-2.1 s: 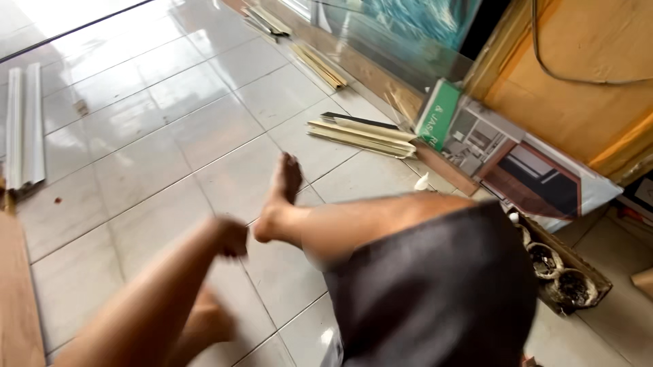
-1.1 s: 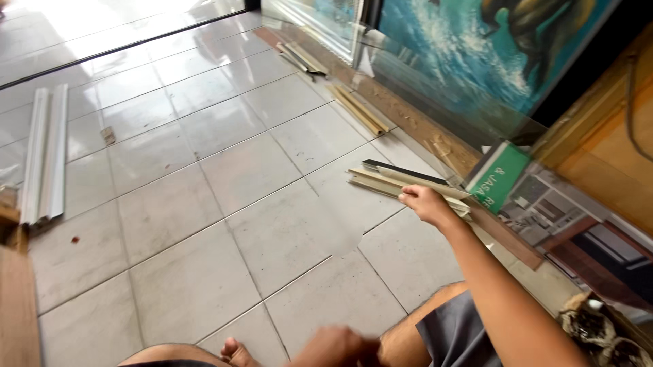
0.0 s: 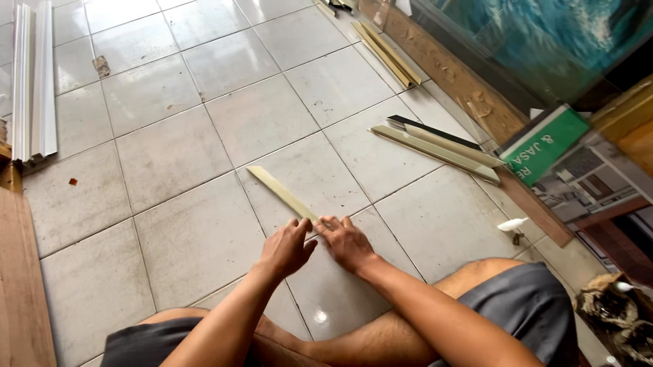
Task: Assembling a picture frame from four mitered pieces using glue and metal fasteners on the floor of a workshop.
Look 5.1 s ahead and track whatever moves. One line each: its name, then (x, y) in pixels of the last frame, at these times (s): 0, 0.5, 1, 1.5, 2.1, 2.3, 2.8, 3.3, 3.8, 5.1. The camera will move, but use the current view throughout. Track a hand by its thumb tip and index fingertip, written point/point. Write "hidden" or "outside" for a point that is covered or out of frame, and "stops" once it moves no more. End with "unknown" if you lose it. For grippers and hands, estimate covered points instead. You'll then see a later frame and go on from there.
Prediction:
long cream mitered frame piece: (291, 202) (274, 233) (275, 238) (275, 238) (256, 247) stops
left hand: (316, 243)/(308, 239) (315, 271)/(320, 244) (423, 258)/(425, 238) (429, 244)/(435, 236) (305, 290)/(301, 252) (327, 275)/(328, 251) (400, 261)/(405, 236) (569, 310)/(574, 277) (558, 291)/(539, 267) (445, 260)/(447, 254)
right hand: (336, 230)/(318, 220) (383, 222)/(377, 214) (531, 241)/(533, 240) (547, 308)/(548, 300) (531, 203)/(540, 215) (460, 154)/(468, 162) (583, 181)/(583, 184) (586, 257)/(577, 248) (511, 254)/(545, 246) (499, 179)/(492, 178)

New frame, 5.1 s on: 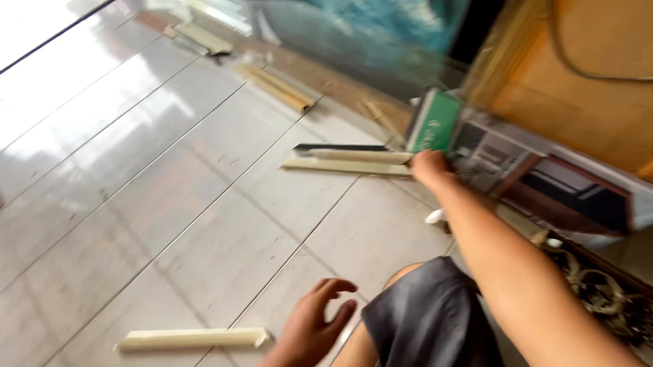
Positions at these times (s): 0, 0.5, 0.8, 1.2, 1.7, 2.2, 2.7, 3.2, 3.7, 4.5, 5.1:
long cream mitered frame piece: (194, 338) (197, 336) (191, 335) (191, 334) (190, 333) (192, 333) (174, 340) (172, 341) (172, 340) (176, 324) (164, 315)
small metal cutter blade: hidden (294, 252) (293, 259) (296, 260) (295, 246) (279, 269) (275, 272) (286, 255) (301, 252) (275, 307) (242, 321)
left hand: (347, 299)/(352, 288) (257, 363)/(265, 320) (257, 331)/(262, 313) (274, 331)/(267, 311) (265, 330)/(260, 309) (244, 345)/(246, 310) (229, 326)/(229, 320) (230, 315)/(234, 313) (236, 329)/(240, 311) (237, 303)/(233, 290) (219, 287)/(209, 273)
right hand: (411, 169)/(407, 169) (295, 253)/(296, 245) (292, 262)/(296, 254) (300, 254)/(302, 254) (296, 251)/(301, 251) (279, 262)/(281, 262) (285, 266)/(279, 264) (290, 261)/(287, 256) (305, 252)/(302, 246) (282, 311)/(279, 308) (253, 306)/(250, 306)

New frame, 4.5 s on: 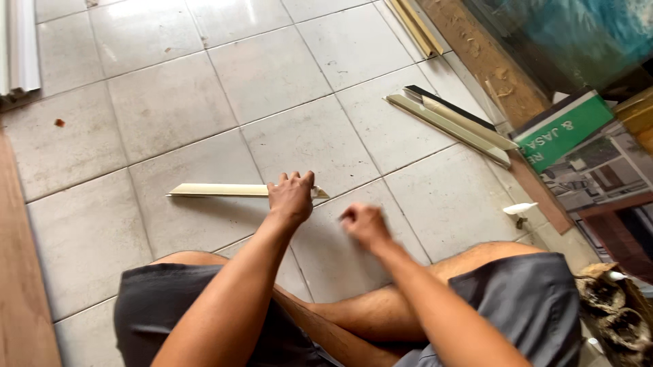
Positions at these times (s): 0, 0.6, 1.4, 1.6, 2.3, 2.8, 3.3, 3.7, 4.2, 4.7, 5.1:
long cream mitered frame piece: (248, 191) (252, 176) (251, 177) (247, 172) (268, 190) (275, 192) (276, 194) (280, 193) stops
short cream mitered frame piece: (469, 124) (469, 124) (469, 124) (469, 124) (469, 124) (469, 124) (464, 121) (453, 153) (464, 161) (362, 183) (331, 162)
long cream mitered frame piece: (450, 129) (450, 129) (450, 129) (450, 129) (450, 129) (450, 129) (443, 122) (439, 152) (441, 161) stops
short black and cream mitered frame piece: (451, 108) (451, 108) (451, 108) (451, 108) (451, 108) (451, 108) (450, 104) (451, 139) (471, 154) stops
small metal cutter blade: (341, 218) (308, 216) (369, 166) (331, 185) (351, 206) (405, 196) stops
left hand: (308, 199)/(309, 186) (308, 176)/(308, 158) (308, 178)/(307, 163) (304, 170)/(303, 155) (320, 207)/(329, 194) (352, 221)/(331, 204) (327, 203)/(323, 207) (344, 203)/(330, 204) (334, 176)/(323, 174) (352, 168)/(350, 168) (338, 157)/(325, 149)
right hand: (344, 224)/(341, 221) (321, 208)/(317, 206) (364, 172)/(363, 168) (335, 189)/(333, 185) (353, 212)/(351, 208) (461, 157)/(459, 154) (453, 136)/(473, 119) (458, 174)/(470, 165) (465, 181)/(480, 169) (363, 183)/(359, 182) (354, 199)/(343, 193)

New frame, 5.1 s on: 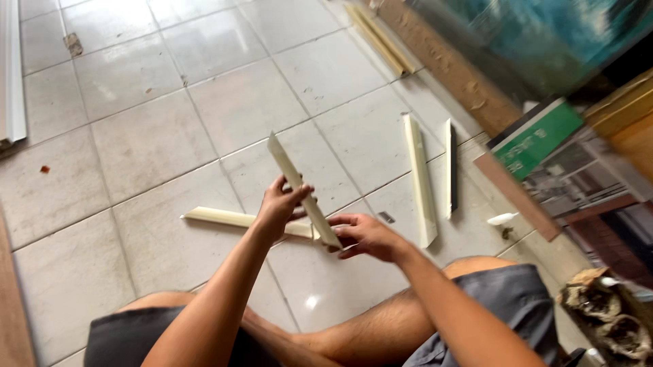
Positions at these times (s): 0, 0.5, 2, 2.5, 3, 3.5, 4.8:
short cream mitered frame piece: (304, 193) (303, 181) (329, 183) stops
left hand: (311, 187)/(300, 179) (315, 183)/(304, 171) (327, 242)/(324, 226) stops
right hand: (329, 228)/(319, 221) (329, 227)/(330, 214) (337, 223)/(341, 222) (338, 225)/(342, 237) stops

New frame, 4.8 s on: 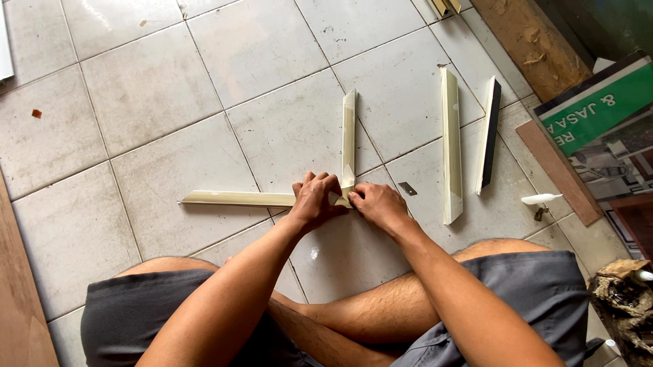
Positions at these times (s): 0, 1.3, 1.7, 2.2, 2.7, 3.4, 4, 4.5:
left hand: (345, 211)/(338, 196) (345, 212)/(354, 195) stops
right hand: (352, 194)/(357, 204) (355, 201)/(357, 220) (357, 200)/(353, 212) (353, 205)/(355, 219) (355, 202)/(354, 217) (351, 204)/(354, 219) (352, 202)/(354, 215) (363, 200)/(360, 208)

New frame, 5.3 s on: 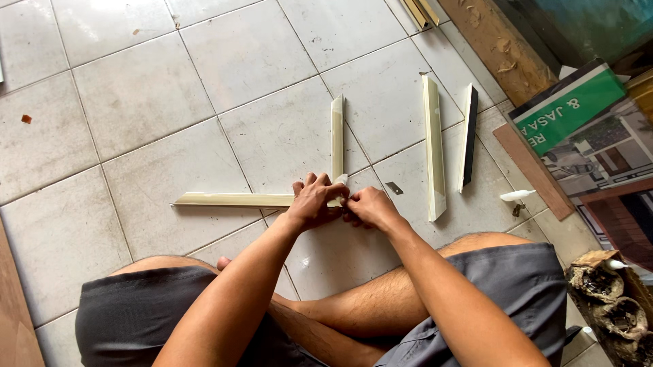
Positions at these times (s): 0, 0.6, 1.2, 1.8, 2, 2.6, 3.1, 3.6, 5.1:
small white glue bottle: (516, 196) (516, 196) (516, 196) (519, 160) (445, 135) (361, 207) (357, 211) stops
right hand: (345, 204)/(343, 211) (344, 202)/(347, 214) (520, 182)/(525, 164) (505, 164)/(514, 160) (438, 132)/(450, 130) (359, 217)/(363, 210) (356, 219)/(358, 211) stops

